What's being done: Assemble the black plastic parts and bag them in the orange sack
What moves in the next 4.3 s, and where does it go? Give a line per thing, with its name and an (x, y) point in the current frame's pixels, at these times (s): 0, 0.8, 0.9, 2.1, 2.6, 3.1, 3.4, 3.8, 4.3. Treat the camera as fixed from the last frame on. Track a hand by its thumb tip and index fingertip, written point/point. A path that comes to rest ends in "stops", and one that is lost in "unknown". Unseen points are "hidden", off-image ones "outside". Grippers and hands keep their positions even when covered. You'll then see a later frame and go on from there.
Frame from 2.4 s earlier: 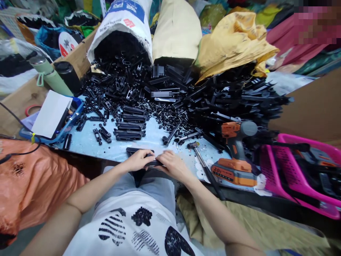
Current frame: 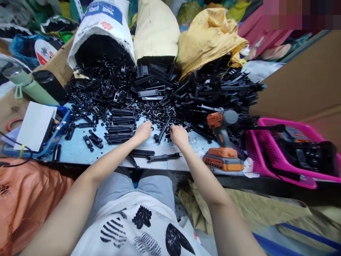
long notched black plastic strip: (164, 157) (164, 157) (164, 157) (164, 157) (164, 157) (164, 157) (164, 157) (157, 163) (150, 228)
short black plastic bar: (133, 161) (133, 161) (133, 161) hidden (135, 165) (134, 161) (138, 164) (147, 161) hidden
black plastic channel bar: (142, 153) (142, 153) (142, 153) (141, 153) (141, 152) (139, 154) (140, 154) (150, 157) (144, 226)
left hand: (151, 129)/(152, 128) (129, 150)/(131, 148) (129, 152)/(133, 148) (153, 165)/(150, 153) (136, 163)/(132, 166) (136, 160)/(133, 162) (138, 159)/(136, 159) (148, 154)/(141, 155) (122, 225)/(146, 212)
right hand: (171, 132)/(171, 130) (169, 136)/(169, 134) (169, 136)/(169, 134) (155, 159)/(151, 152) (133, 160)/(128, 149) (130, 157)/(126, 148) (141, 161)/(140, 149) (159, 165)/(167, 163) (151, 219)/(137, 203)

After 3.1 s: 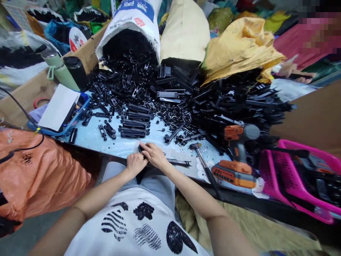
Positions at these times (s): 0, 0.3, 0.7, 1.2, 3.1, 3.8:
orange and gray cordless drill: (238, 155) (238, 155) (238, 155) (238, 155) (159, 92) (152, 98)
long notched black plastic strip: (176, 163) (176, 163) (170, 163) (174, 219) hidden hidden
short black plastic bar: (144, 157) (148, 161) (157, 159) hidden hidden hidden
black plastic channel bar: (150, 151) (150, 151) (160, 156) (155, 218) hidden hidden
left hand: (146, 156)/(143, 158) (149, 156)/(146, 155) (159, 153)/(152, 152) (142, 211)/(158, 205) (155, 126)/(148, 117) (155, 126)/(149, 116)
right hand: (142, 152)/(139, 143) (153, 158)/(152, 146) (169, 165)/(177, 165) (165, 213)/(149, 196) (141, 98)/(145, 96) (139, 107)/(140, 107)

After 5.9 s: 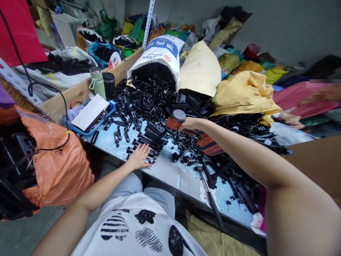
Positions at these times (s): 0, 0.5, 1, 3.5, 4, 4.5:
orange and gray cordless drill: (193, 130) hidden hidden (246, 188) (245, 190) (244, 192)
left hand: (152, 166)/(150, 148) (152, 166)/(151, 148) (152, 165)/(150, 149) (152, 164)/(152, 149) (134, 156)/(132, 153) (134, 155)/(132, 153)

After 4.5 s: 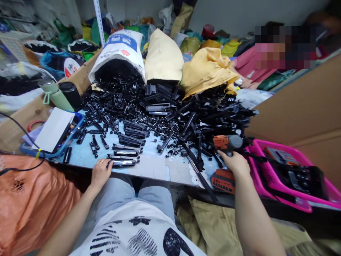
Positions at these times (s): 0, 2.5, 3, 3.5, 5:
batch of assembled black plastic parts: (129, 145) (128, 154) outside outside hidden
left hand: (112, 162)/(111, 161) (114, 149)/(111, 145) outside outside outside
right hand: (218, 152)/(227, 155) (123, 143)/(120, 142) outside unknown

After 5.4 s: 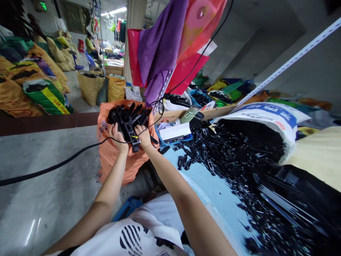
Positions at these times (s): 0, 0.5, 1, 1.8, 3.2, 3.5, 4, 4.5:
left hand: (121, 130)/(117, 123) (136, 126)/(130, 120) (127, 128)/(125, 120) (138, 144)/(129, 147) (195, 159)/(186, 148) (220, 168)/(212, 156) (244, 165)/(240, 156) (236, 170)/(233, 164)
right hand: (136, 133)/(134, 128) (139, 132)/(144, 127) (125, 125)/(129, 117) (159, 140)/(164, 141) outside outside outside outside

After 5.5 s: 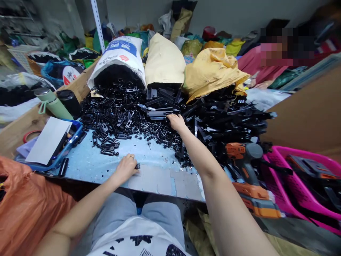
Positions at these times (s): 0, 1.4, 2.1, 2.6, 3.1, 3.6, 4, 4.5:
slotted black plastic link: (136, 166) (136, 160) (137, 167) (142, 167) (146, 170) (148, 174) (156, 191) (164, 201)
handful of black plastic bars: (169, 114) (143, 172) (153, 172) (152, 169) (157, 167) (159, 176) (172, 183) (183, 197)
left hand: (137, 170)/(134, 167) (134, 161)/(137, 153) (138, 168)/(140, 161) (142, 169)/(145, 160) (141, 171)/(149, 178) (145, 181)/(152, 171) (150, 194)/(153, 178) (166, 201)/(164, 182)
right hand: (170, 119)/(167, 114) (139, 179)/(134, 167) (151, 164)/(149, 154) (148, 173)/(145, 158) (155, 173)/(151, 157) (153, 188)/(148, 167) (170, 185)/(171, 178) (173, 206)/(172, 191)

